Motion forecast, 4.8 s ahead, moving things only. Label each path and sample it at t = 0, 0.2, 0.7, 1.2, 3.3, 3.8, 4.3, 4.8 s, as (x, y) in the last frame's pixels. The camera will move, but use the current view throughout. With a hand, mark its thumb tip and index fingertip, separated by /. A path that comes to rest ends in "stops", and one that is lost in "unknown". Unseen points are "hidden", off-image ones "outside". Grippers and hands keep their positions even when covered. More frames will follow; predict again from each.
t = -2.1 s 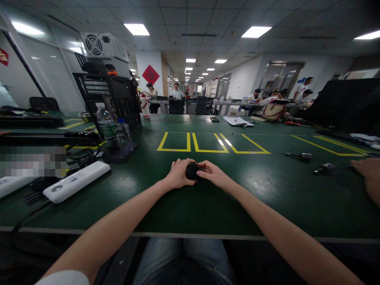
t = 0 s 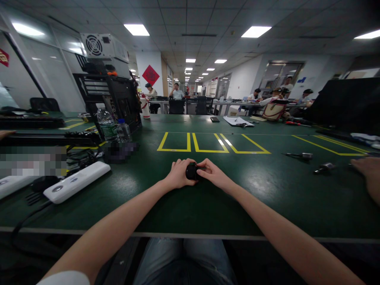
small round black device: (191, 171) (191, 171) (191, 171) (191, 171) (88, 197) (184, 168) (191, 171) (191, 171)
left hand: (196, 182)/(196, 164) (196, 182)/(196, 164) (196, 182)/(195, 164) (195, 182)/(195, 164) (94, 204)/(102, 188) (189, 179)/(187, 163) (196, 182)/(196, 164) (196, 182)/(196, 164)
right hand: (199, 174)/(199, 168) (199, 172)/(197, 167) (199, 173)/(199, 168) (199, 180)/(200, 170) (90, 205)/(99, 193) (189, 171)/(188, 163) (198, 175)/(196, 168) (198, 174)/(196, 168)

